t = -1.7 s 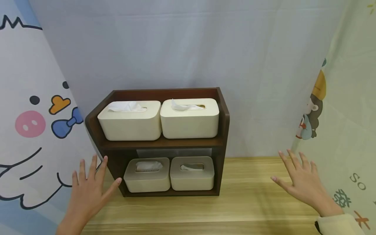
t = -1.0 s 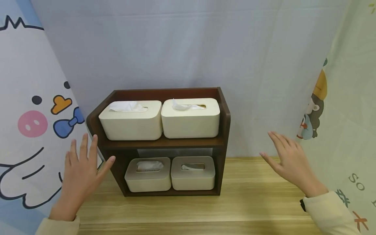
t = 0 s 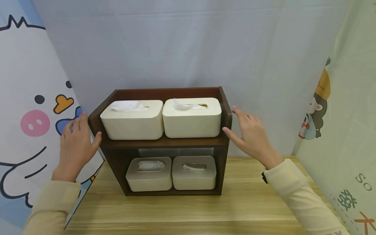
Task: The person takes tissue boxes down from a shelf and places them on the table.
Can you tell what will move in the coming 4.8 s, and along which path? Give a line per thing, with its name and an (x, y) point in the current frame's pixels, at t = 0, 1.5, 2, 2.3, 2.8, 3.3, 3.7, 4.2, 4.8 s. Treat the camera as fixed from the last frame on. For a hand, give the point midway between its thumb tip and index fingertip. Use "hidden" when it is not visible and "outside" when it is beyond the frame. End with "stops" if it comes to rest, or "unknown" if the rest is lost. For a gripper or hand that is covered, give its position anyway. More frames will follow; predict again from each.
dark brown wooden shelf: (166, 142) (166, 141) (172, 142) (178, 141) (187, 141) (192, 142) stops
cream tissue box: (192, 117) (192, 117) (199, 117) (205, 117) (214, 116) (220, 117) stops
cream tissue box: (133, 119) (133, 119) (139, 119) (145, 119) (154, 119) (160, 120) stops
cream tissue box: (194, 173) (194, 172) (198, 173) (203, 172) (211, 172) (216, 172) stops
left hand: (96, 122) (99, 124) (104, 124) (111, 123) (121, 123) (126, 123) (126, 119) (130, 109) (131, 107)
right hand: (224, 118) (221, 115) (228, 116) (235, 115) (244, 115) (250, 115) (249, 115) (248, 112) (222, 104)

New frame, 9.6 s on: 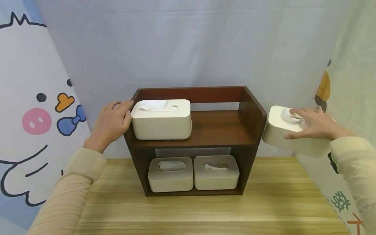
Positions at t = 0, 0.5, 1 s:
cream tissue box: (298, 131) (291, 174) (284, 193)
right hand: (280, 123) (272, 164) (264, 181)

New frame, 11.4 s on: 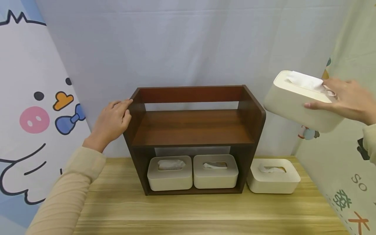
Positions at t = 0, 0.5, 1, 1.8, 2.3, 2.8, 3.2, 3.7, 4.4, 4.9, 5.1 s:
cream tissue box: (305, 101) (302, 128) (297, 154) (289, 194) (287, 207) (289, 219) (291, 224) (294, 225) outside outside outside
right hand: (303, 96) (299, 123) (294, 146) (286, 185) (283, 197) (280, 208) (279, 212) (281, 213) outside outside (271, 230)

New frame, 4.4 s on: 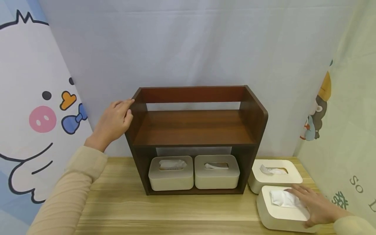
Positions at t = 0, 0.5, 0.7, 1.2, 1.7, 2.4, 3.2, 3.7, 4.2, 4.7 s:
cream tissue box: (292, 208) (294, 218) stops
right hand: (284, 202) (280, 204) (271, 195) (244, 192) (218, 185) (209, 168) (210, 169) stops

